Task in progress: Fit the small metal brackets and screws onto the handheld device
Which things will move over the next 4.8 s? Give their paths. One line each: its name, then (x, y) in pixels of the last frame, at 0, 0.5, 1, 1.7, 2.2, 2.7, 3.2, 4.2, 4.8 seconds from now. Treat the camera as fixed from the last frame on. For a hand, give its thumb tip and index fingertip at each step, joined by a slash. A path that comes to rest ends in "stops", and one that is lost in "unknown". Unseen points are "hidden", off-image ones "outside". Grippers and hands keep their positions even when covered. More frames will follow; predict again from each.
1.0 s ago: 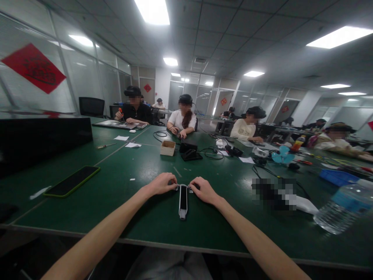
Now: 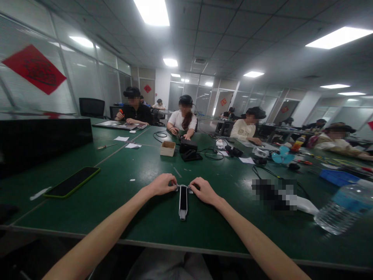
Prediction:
black and white handheld device: (183, 202) (181, 204) hidden hidden hidden hidden hidden hidden (241, 177)
small metal bracket: (176, 188) (174, 189) (210, 170) (227, 169) stops
right hand: (191, 186)/(190, 188) (178, 208)/(176, 205) (217, 178)/(213, 178) (231, 167)/(230, 167) (229, 168)/(229, 168) (230, 167)/(229, 166) (230, 168)/(230, 166) (228, 168)/(228, 168) (236, 169)/(237, 171)

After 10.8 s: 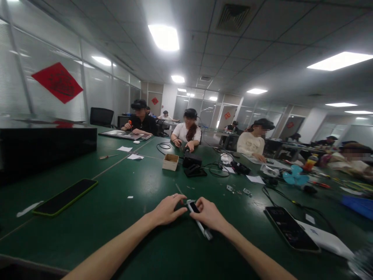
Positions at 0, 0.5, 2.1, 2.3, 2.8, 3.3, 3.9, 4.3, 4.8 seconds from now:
black and white handheld device: (199, 219) (179, 221) stops
small metal bracket: (231, 189) (231, 189) (231, 189) (231, 189) (231, 189) (231, 189) (231, 189) (231, 189) (202, 202)
small metal bracket: (247, 192) (247, 192) (247, 192) (247, 192) (241, 197) (232, 201) (219, 208) (208, 214) (208, 214)
left hand: (186, 209)/(187, 201) (181, 202)/(186, 204) stops
right hand: (194, 214)/(197, 208) (219, 201)/(224, 194) unknown

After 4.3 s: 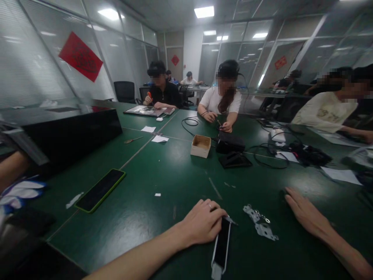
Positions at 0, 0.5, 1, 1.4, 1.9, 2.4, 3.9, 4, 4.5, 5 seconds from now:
bunch of small screws and washers: (263, 218) (263, 218) (263, 218) (255, 220) (258, 222) stops
left hand: (221, 220)/(228, 218) (221, 217)/(225, 217) (217, 213)/(221, 211) (221, 213)/(220, 213) (221, 213)/(219, 215) (219, 213)/(215, 215) (212, 213)/(209, 214) stops
right hand: (284, 196)/(283, 187) (248, 223)/(248, 202) (269, 222)/(255, 208) (259, 210)/(248, 198) (259, 208)/(254, 208) (252, 213)/(245, 211) (232, 222)/(226, 217) (232, 222)/(226, 217) (231, 224)/(228, 220) (229, 225)/(229, 222)

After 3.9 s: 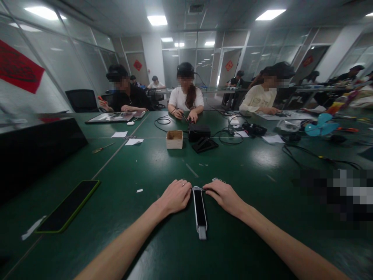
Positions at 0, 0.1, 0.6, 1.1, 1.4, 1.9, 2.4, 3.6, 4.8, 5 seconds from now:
right hand: (207, 192)/(202, 190) (207, 192)/(203, 191) (207, 193)/(205, 192) (206, 195)/(205, 193) (203, 194)/(203, 193) (221, 178)/(220, 170) (271, 168)/(287, 165) (226, 179)/(222, 175) (225, 183)/(222, 183) (227, 182)/(225, 184)

